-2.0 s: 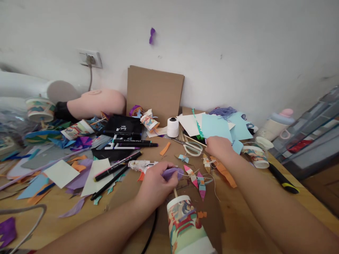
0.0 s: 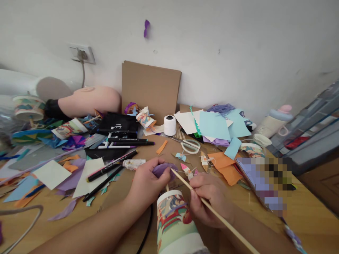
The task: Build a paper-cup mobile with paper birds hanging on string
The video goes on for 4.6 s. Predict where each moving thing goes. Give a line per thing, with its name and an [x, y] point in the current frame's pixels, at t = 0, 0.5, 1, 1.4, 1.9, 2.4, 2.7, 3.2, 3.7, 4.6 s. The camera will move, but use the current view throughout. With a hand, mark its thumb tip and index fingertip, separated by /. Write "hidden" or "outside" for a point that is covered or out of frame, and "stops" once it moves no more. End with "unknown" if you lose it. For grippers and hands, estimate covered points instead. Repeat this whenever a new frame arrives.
patterned paper cup stand with purple-backed cardboard disc: [174, 216] [167, 215] [175, 217] [184, 211] [182, 220] [179, 225] [178, 225] [182, 219] [180, 217] [169, 218]
long wooden skewer: [216, 213] [224, 205] [213, 214] [209, 205] [213, 214] [209, 216] [208, 218] [212, 213] [213, 212] [216, 211]
left hand: [168, 168]/[169, 170] [169, 168]/[168, 168] [168, 168]/[165, 170] [166, 166]/[165, 170] [171, 175]/[171, 179] [173, 171]/[173, 172] [175, 174]/[170, 178] [170, 160]/[169, 167] [172, 160]/[172, 167] [176, 172]/[179, 167]
right hand: [195, 190]/[192, 199] [196, 185]/[199, 193] [193, 192]/[191, 200] [190, 186]/[189, 193] [186, 186]/[183, 187] [183, 190]/[181, 192] [181, 192]/[179, 194] [182, 182]/[179, 186] [184, 181]/[180, 184] [188, 183]/[185, 190]

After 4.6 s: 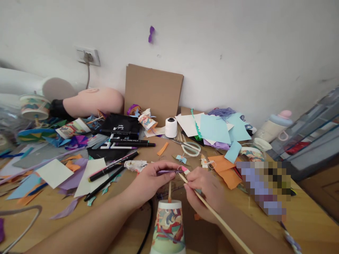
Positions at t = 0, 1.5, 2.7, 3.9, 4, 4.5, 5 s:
patterned paper cup stand with purple-backed cardboard disc: [169, 220] [166, 229] [164, 233] [166, 230] [168, 229] [175, 225] [183, 194]
long wooden skewer: [216, 214] [231, 204] [225, 192] [222, 191] [223, 205] [228, 204] [237, 188]
pink and blue paper bird on string: hidden hidden [197, 191] [197, 188] [196, 189] [193, 190] [191, 169]
left hand: [177, 174]/[179, 170] [181, 188]/[175, 188] [185, 188]/[174, 186] [182, 183]/[171, 183] [180, 181]/[170, 183] [182, 174]/[172, 175] [186, 154]/[182, 157]
right hand: [189, 185]/[186, 192] [185, 184]/[198, 178] [187, 169]/[196, 171] [198, 179]/[211, 173] [194, 188]/[207, 180] [196, 180]/[211, 177] [213, 160]/[209, 167]

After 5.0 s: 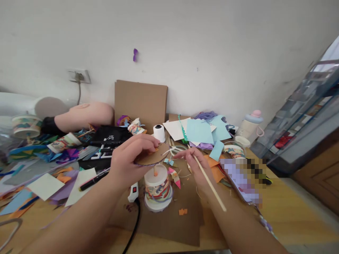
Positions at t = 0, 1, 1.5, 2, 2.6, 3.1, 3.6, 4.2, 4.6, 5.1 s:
long wooden skewer: [207, 178] [191, 194] [202, 194] [213, 197] [212, 194] [216, 193] [200, 214] [194, 220] [191, 221] [195, 213]
pink and blue paper bird on string: [169, 167] [169, 190] [168, 194] [153, 203] [162, 198] [162, 196] [163, 194] [173, 186] [163, 191] [161, 194]
left hand: [161, 154]/[156, 155] [163, 164]/[158, 164] [150, 173]/[163, 169] [150, 173]/[163, 170] [153, 175]/[168, 167] [152, 174]/[166, 165] [151, 175]/[166, 162] [152, 178]/[165, 162] stops
right hand: [186, 157]/[186, 163] [163, 168]/[161, 171] [169, 154]/[164, 156] [180, 146]/[177, 148] [189, 147]/[187, 150] [189, 147]/[186, 149] [175, 198]/[180, 185] [181, 192]/[183, 202] [169, 205]/[176, 208] [176, 182]/[188, 192]

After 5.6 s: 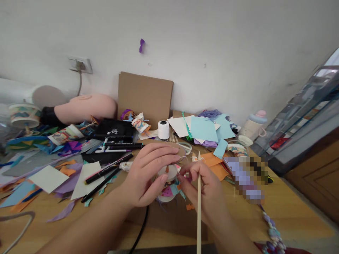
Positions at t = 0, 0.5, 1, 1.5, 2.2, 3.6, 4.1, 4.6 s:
long wooden skewer: [199, 205] [220, 205] [226, 182] [207, 191] [204, 190] stops
pink and blue paper bird on string: [174, 189] [178, 188] [179, 186] [180, 187] [181, 188] [176, 191] stops
paper cup mobile with purple canopy and blue birds: [65, 135] [65, 135] [65, 135] [65, 135] [65, 135] [73, 133] [72, 131] [80, 115]
left hand: [166, 175]/[181, 160] [166, 176]/[182, 160] [165, 176]/[181, 160] [164, 177]/[179, 161] [168, 179]/[182, 163] [83, 128]/[76, 122] [81, 134]/[74, 132] [93, 120]/[81, 119]
right hand: [181, 176]/[195, 184] [197, 170]/[208, 181] [206, 147]/[199, 152] [197, 162]/[198, 165] [194, 163]/[198, 171] [188, 181]/[189, 182] stops

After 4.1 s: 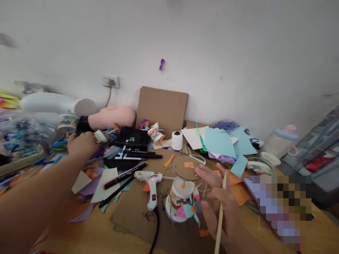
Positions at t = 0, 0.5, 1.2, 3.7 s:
paper cup mobile with purple canopy and blue birds: [98, 137] [106, 124] [114, 128] [89, 131]
left hand: [105, 140]/[100, 139] [116, 129]/[107, 128] [129, 131]/[122, 131] [99, 133]/[93, 130]

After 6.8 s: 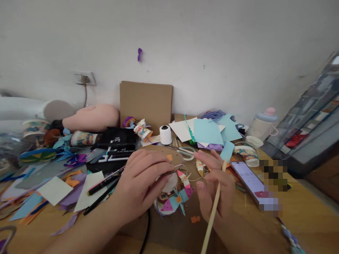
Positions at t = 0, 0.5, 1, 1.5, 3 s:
patterned paper cup stand with purple-backed cardboard disc: [167, 189] [166, 190] [165, 190] [167, 191] [169, 200]
long wooden skewer: [215, 207] [211, 214] [211, 210] [217, 208] [226, 219]
pink and blue paper bird on string: [177, 200] [171, 205] [170, 206] [172, 208] [174, 220]
left hand: [165, 174]/[175, 171] [152, 176]/[165, 173] [153, 175]/[166, 171] [156, 178]/[171, 173] [163, 182]/[176, 184]
right hand: [197, 187]/[202, 187] [181, 178]/[194, 180] [189, 174]/[199, 186] [196, 171]/[205, 182] [198, 172]/[205, 178]

